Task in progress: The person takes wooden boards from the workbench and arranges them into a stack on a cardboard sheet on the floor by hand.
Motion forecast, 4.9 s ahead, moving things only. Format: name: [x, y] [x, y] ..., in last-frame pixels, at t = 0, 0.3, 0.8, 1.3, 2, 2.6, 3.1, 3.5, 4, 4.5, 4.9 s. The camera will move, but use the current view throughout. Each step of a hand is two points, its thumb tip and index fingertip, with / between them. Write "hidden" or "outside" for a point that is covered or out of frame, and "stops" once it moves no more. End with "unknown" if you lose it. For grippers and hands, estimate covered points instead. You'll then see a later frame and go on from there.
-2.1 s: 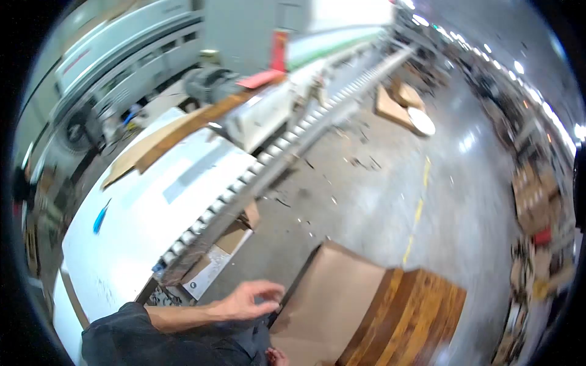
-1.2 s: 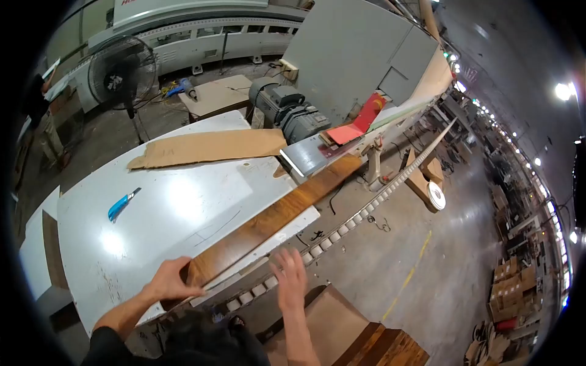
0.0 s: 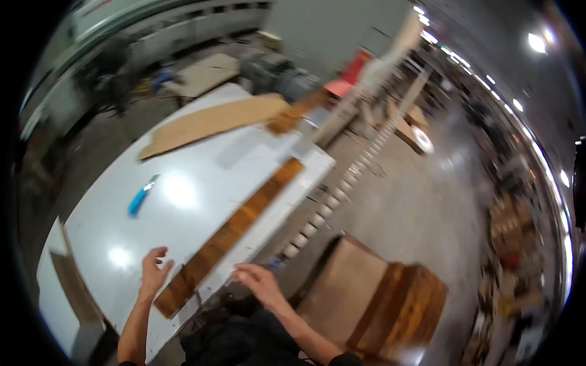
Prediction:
long brown wooden board: [298, 111] [298, 111] [294, 124] [242, 212] [209, 235] [235, 225] [229, 222] [225, 220] [221, 217] stops
long brown wooden board: hidden hidden hidden hidden hidden hidden hidden hidden [320, 96] [320, 96] [327, 110]
left hand: [170, 261]/[166, 249] [218, 164]/[221, 167] [234, 151]/[238, 151] [156, 302]/[159, 291] [130, 310]/[121, 301] [169, 312]/[149, 300] unknown
right hand: [241, 273]/[237, 266] [257, 289]/[251, 283] [317, 255]/[313, 248] [271, 176]/[272, 180] [262, 189]/[258, 189] [298, 184]/[301, 160] unknown

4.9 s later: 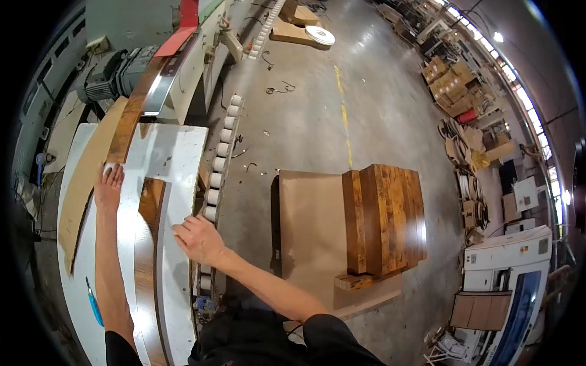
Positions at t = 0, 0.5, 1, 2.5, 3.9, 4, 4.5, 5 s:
long brown wooden board: [134, 108] [115, 139] [104, 295] [142, 296] [149, 281] stops
long brown wooden board: hidden hidden hidden hidden hidden hidden [139, 76] [133, 96]
left hand: [101, 166]/[111, 166] [111, 220]/[112, 214] outside outside outside outside outside [149, 356]/[142, 355]
right hand: [178, 237]/[178, 231] [165, 224]/[169, 204] [142, 159]/[132, 167] [151, 191]/[152, 179] [166, 183]/[163, 171] [163, 169]/[164, 160] [155, 116]/[157, 124] [135, 119]/[134, 125]

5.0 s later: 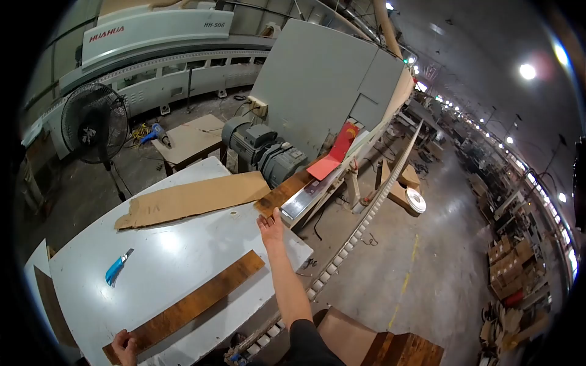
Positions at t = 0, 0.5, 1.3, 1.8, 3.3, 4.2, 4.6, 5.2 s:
long brown wooden board: [284, 192] [264, 211] [206, 283] [172, 317] [186, 307] [184, 309] [192, 307] [192, 307]
left hand: [130, 339]/[123, 331] [178, 287]/[179, 284] [151, 365]/[150, 362] [91, 353]/[84, 346] [119, 362]/[94, 339] [110, 355]/[107, 351] [100, 356]/[95, 353] [108, 342]/[103, 335]
right hand: [276, 210]/[269, 210] [236, 235]/[239, 231] [243, 242]/[222, 240] [224, 285]/[220, 291] [258, 273]/[251, 243] [252, 258]/[256, 256] [292, 230]/[288, 235] [282, 205]/[272, 209]

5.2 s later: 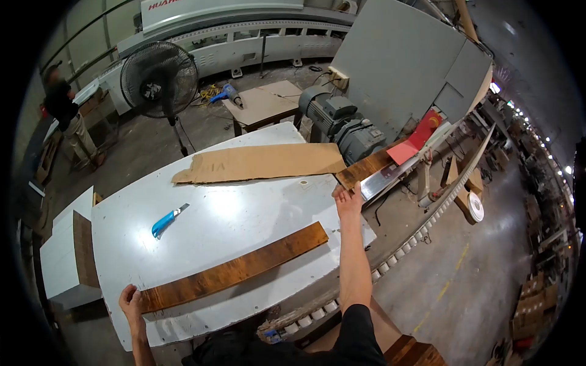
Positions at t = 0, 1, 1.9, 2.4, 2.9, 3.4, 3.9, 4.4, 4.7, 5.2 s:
long brown wooden board: [364, 167] [253, 253] [211, 280] [198, 283] [144, 305] [121, 298] [121, 300] [130, 345] outside outside
left hand: [137, 294]/[133, 287] [183, 312]/[181, 298] [123, 302]/[116, 293] [129, 298]/[128, 296] [96, 323]/[98, 318] [93, 319]/[80, 301] [96, 320]/[81, 301] [82, 316]/[73, 291] [75, 316]/[72, 275] outside/[227, 340]
right hand: [358, 183]/[346, 186] [325, 226]/[298, 218] [245, 282]/[252, 284] [304, 221]/[307, 231] [227, 244]/[236, 256] [200, 262]/[200, 255] [199, 263]/[195, 253] [231, 347]/[221, 340] outside outside

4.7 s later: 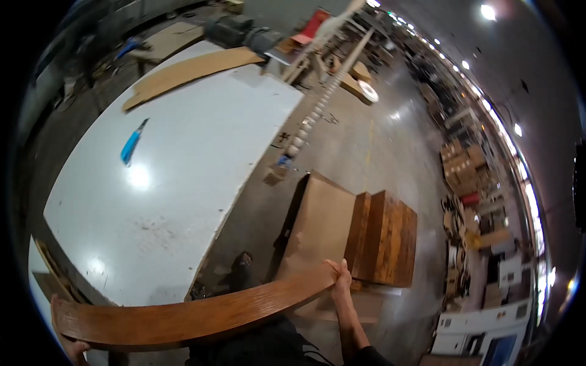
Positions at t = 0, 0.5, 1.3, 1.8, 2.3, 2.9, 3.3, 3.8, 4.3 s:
long brown wooden board: [206, 319] [400, 209] [408, 208] [396, 213] [359, 228] [357, 240] [357, 241] [355, 241] [386, 250]
left hand: [91, 315]/[58, 260] [302, 166]/[289, 101] [398, 165]/[393, 161] [383, 187]/[379, 187] [370, 185]/[368, 183] [372, 189]/[372, 185] [370, 187]/[371, 188] [371, 190]/[372, 189] [370, 181]/[367, 180]
right hand: [345, 261]/[326, 262] [372, 295]/[361, 288] [368, 282]/[361, 274] [361, 276]/[356, 274] [364, 260]/[356, 261] [364, 270]/[350, 278] [361, 275]/[349, 280] [367, 270]/[358, 273] [367, 262]/[361, 264]

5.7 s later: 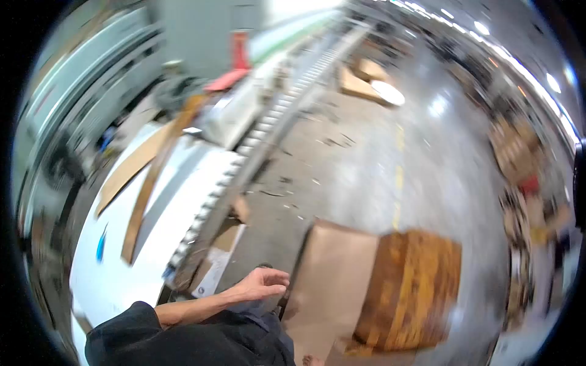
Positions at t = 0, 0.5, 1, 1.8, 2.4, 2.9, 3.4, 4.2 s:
long brown wooden board: [153, 174] [141, 174] [134, 244] [134, 249] [134, 249] [134, 249] hidden hidden
long brown wooden board: hidden [181, 105] [181, 105] [140, 190] [115, 244] [118, 244] [139, 233] [123, 252]
left hand: [278, 286]/[282, 276] [131, 232]/[119, 218] [128, 291]/[117, 275] [115, 249]/[118, 248] [98, 319]/[89, 310] [127, 320]/[118, 319] [126, 316]/[125, 320] [116, 333]/[111, 330]
right hand: [303, 353]/[300, 353] [290, 287]/[290, 287] [187, 196]/[190, 190] [137, 196]/[145, 195] [127, 203]/[120, 206] [162, 227]/[166, 222] [174, 169]/[180, 158] [174, 197]/[169, 188]

